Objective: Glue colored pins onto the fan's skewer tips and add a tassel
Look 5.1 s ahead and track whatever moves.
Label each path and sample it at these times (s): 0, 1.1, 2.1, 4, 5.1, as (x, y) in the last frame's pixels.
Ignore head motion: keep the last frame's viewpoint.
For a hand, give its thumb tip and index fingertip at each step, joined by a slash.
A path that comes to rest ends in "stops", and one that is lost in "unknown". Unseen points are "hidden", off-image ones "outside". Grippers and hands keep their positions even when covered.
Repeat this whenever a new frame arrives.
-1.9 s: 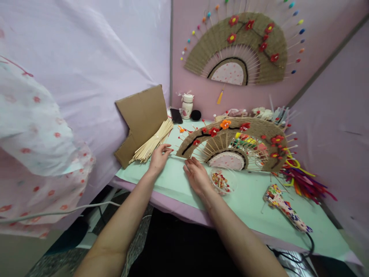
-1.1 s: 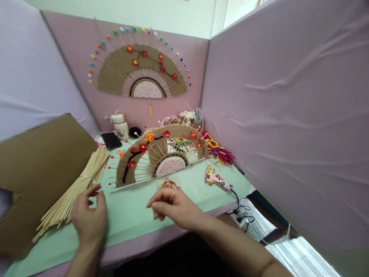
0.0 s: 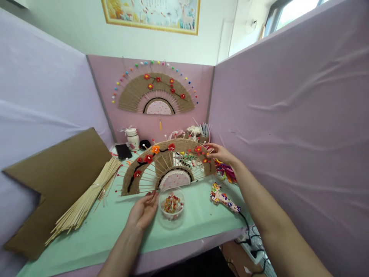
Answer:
twine fan with flowers and red and white pins: (170, 164) (155, 137) (151, 140) (142, 120) (138, 127)
left hand: (153, 197)/(152, 188) (149, 159)/(145, 152) (145, 163)/(142, 154) (137, 147)/(132, 139) (134, 157)/(127, 149)
right hand: (207, 156)/(203, 145) (219, 131)/(215, 129) (211, 160)/(213, 159) (236, 156)/(237, 145) (209, 144)/(209, 142)

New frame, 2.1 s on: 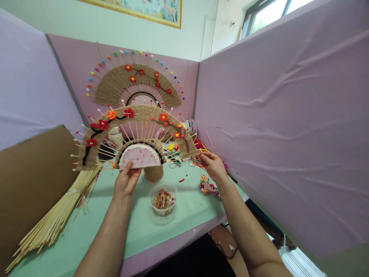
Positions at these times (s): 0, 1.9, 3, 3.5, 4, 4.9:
twine fan with flowers and red and white pins: (138, 137) (127, 115) (123, 123) (122, 125) (129, 128) (151, 121)
left hand: (132, 162)/(128, 154) (123, 146)/(116, 137) (120, 157)/(111, 148) (119, 156)/(110, 147) (126, 158)/(120, 149) (140, 166)/(136, 160)
right hand: (200, 154)/(202, 154) (225, 147)/(225, 138) (198, 138)/(198, 138) (180, 184)/(181, 193) (179, 175)/(178, 177) (165, 150)/(167, 146)

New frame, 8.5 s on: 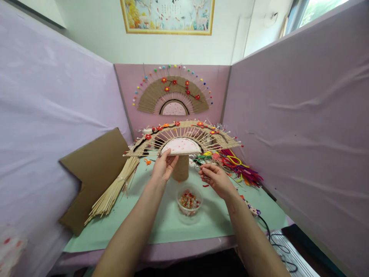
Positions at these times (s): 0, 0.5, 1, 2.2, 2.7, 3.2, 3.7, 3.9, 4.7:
twine fan with flowers and red and white pins: (181, 136) (179, 139) (180, 141) (180, 143) (179, 144) (180, 143) (180, 147) stops
left hand: (170, 151)/(169, 149) (170, 149)/(169, 147) (170, 146)/(171, 146) (170, 146)/(172, 146) (169, 152)/(169, 150) (170, 153)/(170, 149) (169, 152)/(170, 151) (170, 152)/(171, 151) (156, 197)/(162, 208)
right hand: (202, 169)/(201, 169) (204, 173)/(202, 173) (205, 174)/(204, 174) (205, 177)/(204, 178) (204, 178)/(202, 179) (204, 178)/(203, 179) (204, 179)/(202, 179) (204, 178)/(202, 179) (184, 222)/(180, 222)

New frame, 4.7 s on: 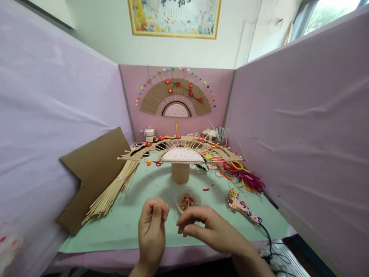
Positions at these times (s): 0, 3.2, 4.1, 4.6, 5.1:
yellow tassel: hidden (207, 130) (198, 187) (163, 206) (167, 206)
right hand: (183, 228)/(178, 227) (209, 124)/(210, 125) (204, 182)/(203, 182) (195, 204)/(191, 205) (172, 190)/(168, 188)

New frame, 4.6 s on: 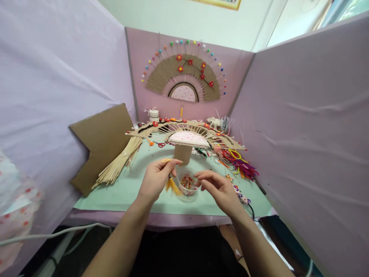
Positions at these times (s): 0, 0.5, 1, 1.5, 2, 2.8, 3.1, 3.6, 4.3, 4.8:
yellow tassel: (171, 179) (174, 180) (176, 181) (170, 178) (178, 187) (179, 177) (179, 174) (186, 164) (188, 159) (187, 159)
left hand: (178, 160)/(182, 164) (181, 169)/(186, 175) (183, 158)/(182, 164) (185, 160)/(182, 162) (179, 158)/(180, 162) (187, 159)/(190, 158) (190, 157)/(190, 153) (194, 146)/(189, 148) (190, 143)/(186, 146) (189, 142)/(186, 145)
right hand: (201, 180)/(196, 181) (180, 167)/(176, 165) (184, 155)/(183, 159) (189, 157)/(188, 162) (197, 161)/(195, 165) (199, 158)/(197, 157) (192, 157)/(190, 159) (196, 145)/(195, 148) stops

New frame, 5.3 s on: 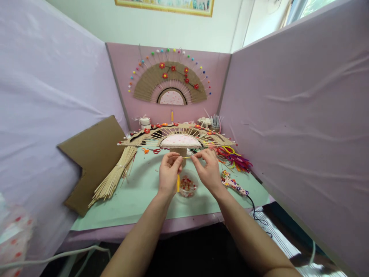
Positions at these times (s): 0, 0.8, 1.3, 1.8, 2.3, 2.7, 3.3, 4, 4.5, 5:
yellow tassel: (178, 181) (164, 178) (181, 153) (179, 155) (173, 158) stops
patterned hot glue gun: (232, 183) (230, 182) (235, 178) (214, 165) (195, 161) stops
left hand: (184, 157)/(179, 157) (173, 162)/(172, 158) (182, 153)/(186, 150) (181, 152)/(180, 146) (176, 157)/(174, 145) stops
right hand: (193, 156)/(194, 161) (232, 188)/(232, 179) (233, 183)/(231, 181) (210, 172)/(209, 172) (193, 167)/(192, 162) (191, 165)/(190, 161) (191, 165)/(190, 161) (190, 165)/(190, 163) stops

